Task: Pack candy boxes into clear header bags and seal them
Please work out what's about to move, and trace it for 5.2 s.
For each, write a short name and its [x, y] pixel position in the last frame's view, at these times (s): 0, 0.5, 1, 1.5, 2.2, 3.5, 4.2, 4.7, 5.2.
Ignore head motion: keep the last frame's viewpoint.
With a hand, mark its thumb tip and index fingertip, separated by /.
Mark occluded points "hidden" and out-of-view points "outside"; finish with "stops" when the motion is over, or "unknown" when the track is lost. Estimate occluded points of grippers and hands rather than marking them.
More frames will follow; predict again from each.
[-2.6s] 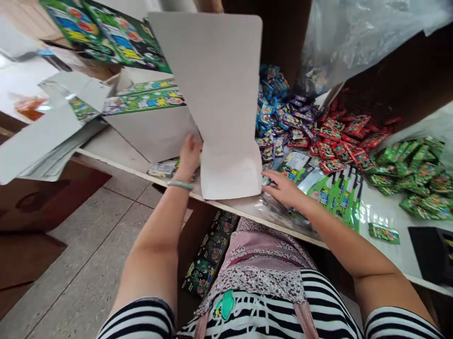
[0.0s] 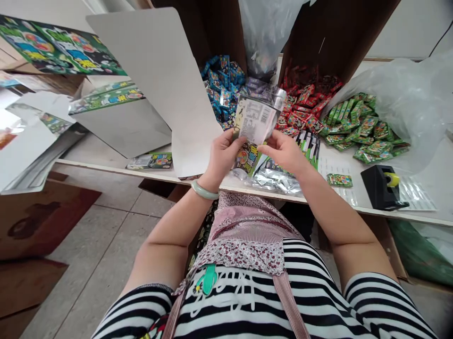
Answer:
clear header bag with printed card: [253, 135] [265, 171] [262, 165] [260, 159] [262, 159] [276, 152] [260, 161] [267, 162] [264, 152]
left hand: [244, 136]/[244, 137] [262, 164]/[256, 146] [258, 154]/[257, 162] [262, 153]/[260, 155] [260, 160]/[260, 160] [270, 154]/[266, 158] [268, 156]/[261, 157] [252, 151]/[250, 150] [242, 145]/[239, 140]
right hand: [257, 141]/[258, 133] [276, 168]/[282, 155] [277, 160]/[278, 164] [270, 155]/[274, 154] [270, 162]/[269, 162] [290, 145]/[294, 150] [266, 155]/[269, 156] [301, 145]/[297, 143] [366, 148]/[377, 145]

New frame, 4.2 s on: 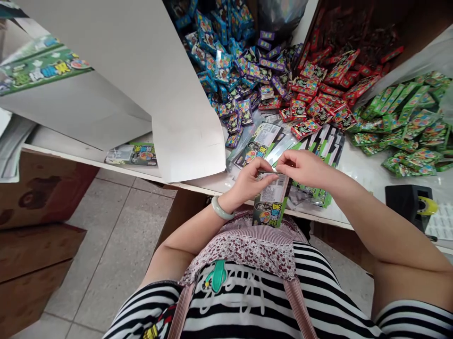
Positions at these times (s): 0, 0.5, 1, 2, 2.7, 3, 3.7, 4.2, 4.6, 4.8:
clear header bag with printed card: [271, 199] [267, 190] [263, 170] [283, 158] [285, 159] [286, 164] [284, 166] [274, 152] [274, 152] [278, 157]
green candy box: hidden hidden [409, 157] [342, 147] [331, 160] [322, 173] hidden hidden hidden hidden
red candy box: [305, 128] [305, 128] [305, 128] [305, 128] [305, 128] [305, 128] [305, 128] [302, 130] [310, 129] [318, 156]
left hand: [280, 176]/[270, 173] [259, 160]/[257, 156] [247, 150]/[242, 141] [269, 176]/[271, 145] [271, 174]/[282, 141] [271, 180]/[283, 143] [272, 185]/[278, 148] [264, 177]/[261, 139] [264, 175]/[262, 136] [265, 179]/[268, 139]
right hand: [277, 168]/[281, 171] [325, 152]/[319, 147] [406, 157]/[423, 153] [330, 151]/[339, 136] [323, 173]/[323, 149] [321, 189]/[313, 162] [302, 180]/[295, 161] [298, 139]/[298, 133] [305, 138]/[313, 123] [321, 174]/[319, 149]

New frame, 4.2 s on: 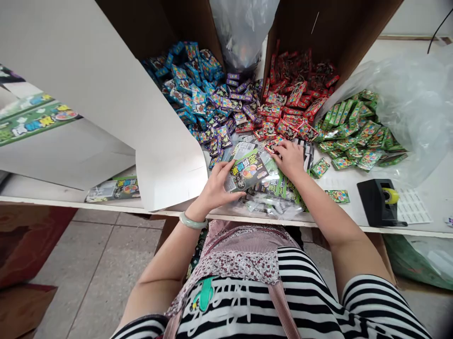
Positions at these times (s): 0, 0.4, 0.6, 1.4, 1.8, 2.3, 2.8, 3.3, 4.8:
clear header bag with printed card: [251, 169] [250, 169] [254, 173] [256, 172] [245, 169] [239, 167] [244, 172] [250, 176] [224, 170]
red candy box: [275, 146] [280, 144] [286, 168] hidden hidden hidden hidden hidden hidden
purple candy box: hidden hidden hidden hidden [249, 113] [276, 138] [285, 168] [298, 168] hidden
left hand: [245, 193]/[237, 160] [244, 191]/[237, 157] [246, 195]/[243, 159] [250, 195]/[244, 160] [242, 192]/[231, 156] [237, 191]/[226, 157] [243, 193]/[234, 161] [246, 196]/[241, 161] [228, 201]/[215, 162]
right hand: [272, 154]/[272, 149] [277, 152]/[282, 139] [291, 183]/[285, 162] [274, 175]/[265, 166] [251, 122]/[251, 113] [280, 145]/[284, 142] [290, 174]/[298, 170] [296, 181]/[288, 159] [221, 115]/[218, 112]

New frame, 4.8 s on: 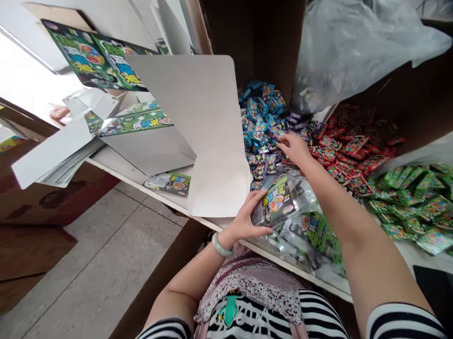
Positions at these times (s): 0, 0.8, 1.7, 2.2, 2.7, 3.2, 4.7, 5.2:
clear header bag with printed card: [276, 202] [270, 199] [312, 228] [306, 224] [301, 225] [304, 221] [308, 259] [307, 260]
blue candy box: [279, 134] [296, 164] [348, 233] [338, 225] [337, 232] hidden hidden hidden
left hand: [273, 235]/[269, 190] [264, 229]/[260, 189] [295, 246]/[305, 208] [293, 244]/[300, 206] [287, 248]/[295, 211] [291, 238]/[294, 201] [306, 233]/[305, 228] [311, 236]/[303, 236]
right hand: [279, 145]/[277, 141] [304, 158]/[304, 156] [345, 209]/[349, 209] [338, 204]/[338, 203] [337, 250]/[329, 221] [334, 245]/[326, 218] [323, 241]/[323, 236] [319, 243]/[321, 245]

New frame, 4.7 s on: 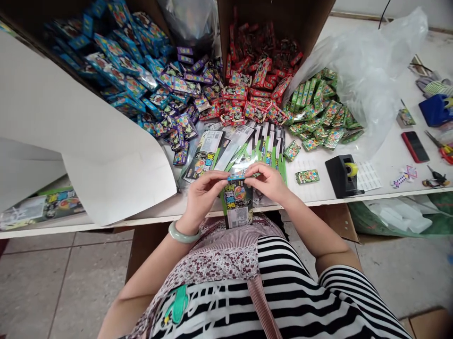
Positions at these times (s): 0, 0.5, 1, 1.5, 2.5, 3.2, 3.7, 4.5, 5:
clear header bag with printed card: [238, 200] [233, 202] [236, 197] [230, 183] [234, 194] [233, 199] [213, 189] [218, 208] [214, 210]
green candy box: [292, 151] [292, 151] [292, 151] [293, 150] [313, 143] hidden hidden hidden hidden
left hand: [228, 179]/[228, 176] [229, 179]/[227, 184] [227, 179]/[227, 174] [213, 157]/[211, 155] [220, 170]/[218, 168] [225, 180]/[221, 176] [197, 164]/[191, 163] [221, 180]/[217, 176] [219, 182]/[215, 180]
right hand: [244, 179]/[247, 175] [241, 182]/[247, 183] [255, 177]/[252, 170] [289, 159]/[293, 140] [288, 155]/[284, 154] [281, 157]/[284, 157] [238, 167]/[243, 167] [224, 174]/[231, 176] [217, 176]/[228, 176]

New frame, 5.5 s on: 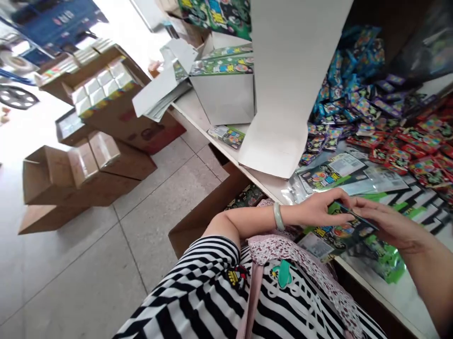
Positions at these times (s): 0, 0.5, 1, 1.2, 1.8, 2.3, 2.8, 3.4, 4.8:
clear header bag with printed card: [331, 231] [287, 151] [276, 156] [275, 156] [276, 156] [273, 142] [276, 139] [295, 147] [295, 147]
green candy box: hidden hidden [253, 143] [253, 144] hidden hidden [261, 132] [277, 141] [277, 141]
blue candy box: hidden hidden [294, 169] [293, 168] [293, 158] [290, 145] [290, 144] [309, 151] [309, 151]
left hand: [355, 219]/[349, 206] [285, 160]/[289, 148] [275, 170]/[288, 162] [273, 171]/[283, 163] [274, 171]/[284, 140] [269, 156]/[281, 135] [272, 148]/[282, 134] [321, 186]/[325, 174] [449, 269]/outside
right hand: [349, 205]/[350, 210] [349, 187]/[347, 186] [291, 160]/[297, 154] [292, 161]/[298, 154] [296, 154]/[294, 156] [285, 178]/[286, 177] [289, 176]/[288, 170] [347, 174]/[358, 159] unknown

